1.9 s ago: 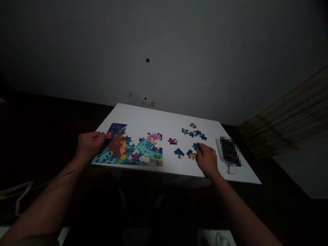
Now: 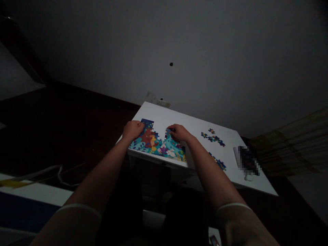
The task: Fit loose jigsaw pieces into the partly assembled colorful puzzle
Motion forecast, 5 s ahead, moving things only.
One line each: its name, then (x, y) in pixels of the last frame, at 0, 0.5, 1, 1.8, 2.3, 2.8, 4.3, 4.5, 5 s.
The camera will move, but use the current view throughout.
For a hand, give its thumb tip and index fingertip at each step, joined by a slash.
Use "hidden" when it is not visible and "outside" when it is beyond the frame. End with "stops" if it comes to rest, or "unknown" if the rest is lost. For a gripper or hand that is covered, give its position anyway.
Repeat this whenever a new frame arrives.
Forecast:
blue jigsaw piece: (169, 131) (168, 131) (169, 133) (169, 132) (168, 132) (174, 126) (183, 139) (183, 141) (182, 138)
left hand: (142, 125)/(140, 130) (141, 125)/(141, 130) (142, 125)/(140, 130) (142, 126)/(140, 131) (172, 148)/(169, 141) stops
right hand: (170, 133)/(166, 130) (170, 131)/(167, 130) (176, 130)/(171, 128) (172, 133)/(171, 129) (169, 134)/(169, 130) (172, 125)/(172, 123) (183, 140)/(185, 139) (183, 141)/(184, 142) (183, 138)/(184, 138)

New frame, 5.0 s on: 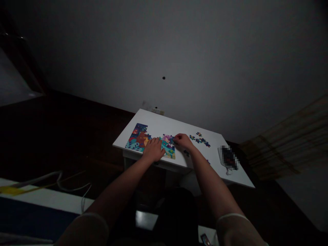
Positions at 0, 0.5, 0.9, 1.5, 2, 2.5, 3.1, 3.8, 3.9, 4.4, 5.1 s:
blue jigsaw piece: (173, 140) (163, 133) (151, 132) (150, 129) (149, 129) (152, 130) (151, 132) (150, 133) (150, 132) (151, 132) (161, 135)
right hand: (174, 140)/(175, 140) (163, 132)/(163, 131) (152, 130)/(152, 130) (151, 128)/(150, 128) (151, 129)/(150, 128) (152, 129)/(152, 128) (151, 133)/(149, 131) (152, 134)/(149, 132) (152, 134)/(149, 132) (152, 133)/(149, 131) (162, 136)/(160, 134)

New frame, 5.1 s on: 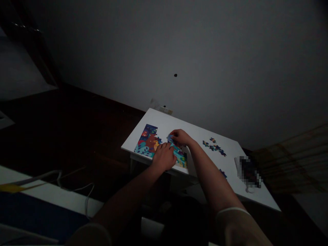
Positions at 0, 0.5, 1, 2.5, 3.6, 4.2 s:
blue jigsaw piece: (171, 137) (173, 136) (197, 148) (164, 142) (182, 143) (220, 157)
left hand: (174, 155)/(173, 150) (173, 157)/(173, 157) stops
right hand: (172, 139)/(170, 137) (174, 136)/(173, 134) (196, 149)/(197, 146) (166, 143)/(165, 141) (180, 144)/(180, 140) (220, 158)/(219, 156)

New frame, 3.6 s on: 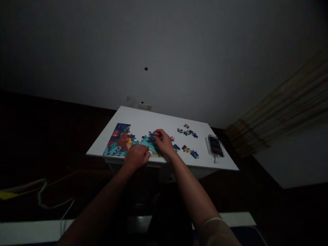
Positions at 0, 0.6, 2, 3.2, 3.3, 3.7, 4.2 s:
blue jigsaw piece: (153, 135) (191, 142) hidden (190, 142) stops
blue and teal jigsaw piece: (187, 133) (187, 133) hidden (160, 139) stops
left hand: (147, 152)/(149, 152) (145, 153)/(149, 152) (148, 152)/(151, 151) (161, 161)/(161, 150) stops
right hand: (154, 137)/(154, 133) (193, 141)/(192, 140) unknown

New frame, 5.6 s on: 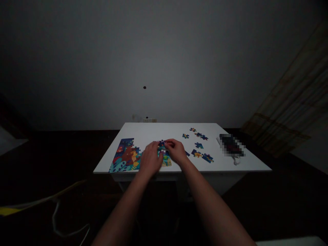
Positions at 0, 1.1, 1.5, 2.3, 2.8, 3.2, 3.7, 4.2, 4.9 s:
blue and teal jigsaw piece: (162, 146) (150, 143) (150, 143) hidden hidden hidden hidden hidden hidden
left hand: (160, 153)/(160, 143) (152, 141)/(152, 141) (152, 144)/(152, 143) (159, 151)/(153, 143) (158, 151)/(153, 143) (155, 153)/(153, 143) (156, 152)/(153, 143) (158, 150)/(154, 143) (157, 150)/(154, 144)
right hand: (164, 145)/(164, 143) (166, 147)/(164, 145) (166, 147)/(163, 146) (165, 147)/(163, 148) (163, 150)/(160, 149) (157, 156)/(157, 155) (159, 154)/(157, 153) (171, 144)/(168, 141) (175, 145)/(173, 142)

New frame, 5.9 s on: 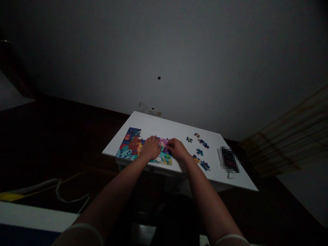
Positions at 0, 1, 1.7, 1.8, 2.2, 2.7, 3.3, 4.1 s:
pink and purple jigsaw piece: (167, 148) (174, 149) stops
dark blue corner jigsaw piece: (186, 156) (186, 156) (186, 156) (186, 156) (186, 156) (186, 156) (185, 156) (174, 136)
left hand: (160, 146)/(159, 139) (160, 144)/(159, 138) (160, 144)/(159, 139) (159, 143)/(159, 138) (162, 144)/(159, 138) (165, 143)/(164, 138) (148, 145)/(150, 141) (136, 138)/(133, 134)

